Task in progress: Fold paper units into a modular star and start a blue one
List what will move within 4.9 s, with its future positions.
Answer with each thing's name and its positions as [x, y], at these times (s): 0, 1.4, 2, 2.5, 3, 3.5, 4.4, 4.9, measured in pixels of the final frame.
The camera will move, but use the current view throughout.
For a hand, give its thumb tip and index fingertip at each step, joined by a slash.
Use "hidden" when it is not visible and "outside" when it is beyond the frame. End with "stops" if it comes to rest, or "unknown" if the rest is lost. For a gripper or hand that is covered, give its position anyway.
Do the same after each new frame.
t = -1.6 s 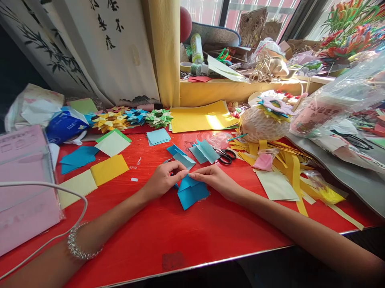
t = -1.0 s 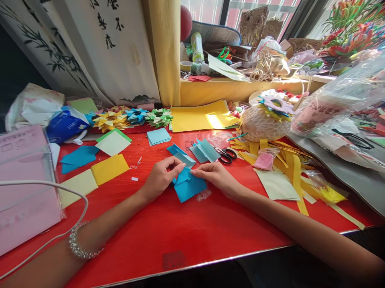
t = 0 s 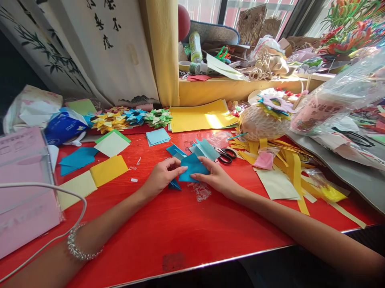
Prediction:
bright blue origami paper: [192, 168] [191, 175] [193, 159] [194, 164] [191, 168] [192, 172] [190, 172] [189, 165]
left hand: [188, 168]/[184, 171] [185, 163]/[184, 173] [182, 161]/[183, 165] [190, 172]/[183, 178] [188, 168]/[183, 173] [185, 166]/[188, 160] [185, 166]/[187, 162] [185, 165]/[182, 163]
right hand: [193, 173]/[192, 162] [199, 167]/[191, 170] [195, 165]/[194, 167] [194, 169]/[197, 174] [194, 172]/[192, 175] [198, 165]/[191, 161] [196, 166]/[190, 159] [196, 166]/[190, 165]

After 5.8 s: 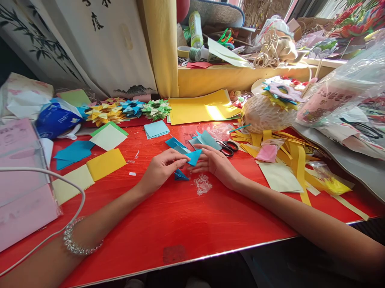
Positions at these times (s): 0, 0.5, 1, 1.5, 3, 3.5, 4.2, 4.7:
bright blue origami paper: [194, 158] [191, 163] [187, 162] [192, 166] [190, 156] [189, 158] stops
left hand: [186, 161]/[191, 161] [188, 163]/[190, 157] [190, 167]/[191, 161] [188, 164]/[183, 166] [185, 158]/[188, 155] [182, 161]/[190, 160] [187, 163]/[187, 151] [191, 169]/[190, 161]
right hand: [202, 152]/[193, 147] [192, 167]/[189, 151] [194, 164]/[193, 166] [196, 159]/[197, 167] [198, 156]/[197, 154] [199, 157]/[192, 157] [194, 161]/[194, 162] [193, 161]/[193, 165]

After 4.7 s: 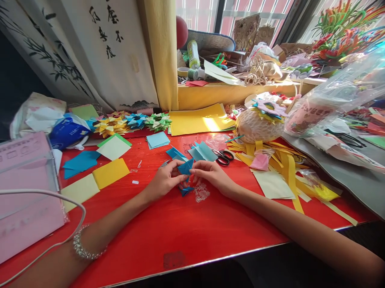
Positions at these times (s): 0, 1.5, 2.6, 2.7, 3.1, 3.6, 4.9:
bright blue origami paper: [186, 167] [185, 173] [187, 171] [186, 172] [191, 173] [190, 173] [189, 169]
left hand: [190, 177]/[189, 170] [191, 178]/[193, 169] [184, 174]/[192, 163] [183, 173]/[191, 165] [188, 175]/[195, 165] [186, 173]/[190, 169] [185, 168]/[186, 172]
right hand: [192, 170]/[192, 174] [193, 176]/[189, 182] [191, 173]/[192, 179] [191, 173]/[191, 180] [192, 173]/[190, 173] [192, 173]/[191, 176] [190, 174]/[189, 170]

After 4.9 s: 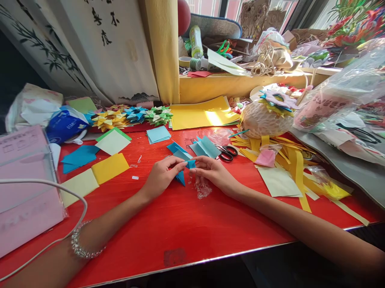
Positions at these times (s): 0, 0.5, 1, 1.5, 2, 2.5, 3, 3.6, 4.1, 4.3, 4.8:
bright blue origami paper: [191, 164] [189, 167] [189, 171] [190, 178] [191, 166] [188, 164] [161, 151] [158, 142] stops
pale blue origami paper: [183, 154] [183, 154] [183, 154] [183, 154] [183, 154] [183, 154] [183, 154] [183, 154] [184, 144] [175, 148] [188, 165]
left hand: [187, 163]/[188, 168] [190, 170]/[191, 169] [189, 172]/[189, 174] [191, 173]/[187, 182] [189, 168]/[185, 176] [182, 160]/[181, 171] [161, 151]/[164, 157] [144, 141]/[148, 144] [159, 145]/[159, 144] [178, 158]/[175, 151] [178, 167]/[179, 173]
right hand: [192, 169]/[191, 166] [192, 173]/[193, 180] [193, 174]/[198, 184] [196, 182]/[197, 187] [195, 168]/[198, 178] [194, 169]/[195, 178] [197, 162]/[201, 174] [198, 162]/[194, 167] [197, 168]/[190, 152] [195, 175]/[187, 154] [195, 175]/[192, 150]

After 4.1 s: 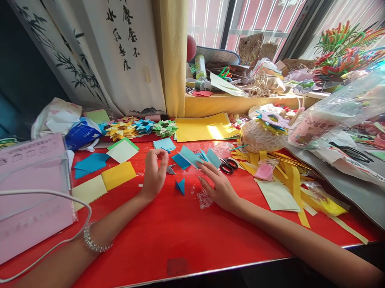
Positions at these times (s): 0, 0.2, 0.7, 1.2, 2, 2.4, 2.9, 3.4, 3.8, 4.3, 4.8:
pale blue origami paper: [191, 157] [184, 160] [194, 175] [195, 179] [203, 189] stops
left hand: [167, 156]/[167, 155] [184, 169]/[181, 162] [183, 177]/[184, 183] [186, 173]/[189, 169] [192, 190]/[200, 186] [191, 193]/[200, 189] stops
right hand: [201, 179]/[194, 164] [199, 185]/[192, 165] [199, 185]/[197, 162] [202, 175]/[194, 177] [202, 174]/[196, 178] [202, 174]/[197, 180] [201, 174]/[199, 182] [201, 174]/[199, 183] [201, 174]/[199, 183] [200, 175]/[195, 181] [200, 178]/[193, 169]

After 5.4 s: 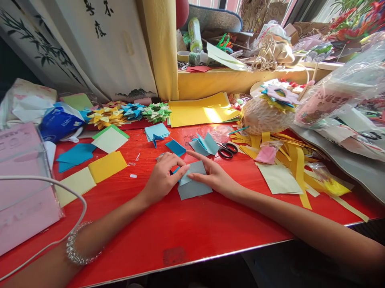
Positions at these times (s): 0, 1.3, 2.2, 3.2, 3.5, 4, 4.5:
left hand: [188, 166]/[185, 173] [187, 164]/[185, 168] [184, 161]/[183, 170] [185, 159]/[184, 169] [186, 160]/[187, 166] [186, 162]/[187, 167] [188, 163]/[189, 170]
right hand: [191, 175]/[187, 151] [194, 169]/[190, 152] [198, 164]/[189, 158] [200, 167]/[187, 164] [201, 166]/[188, 164] [193, 165]/[187, 172] [194, 164]/[192, 173]

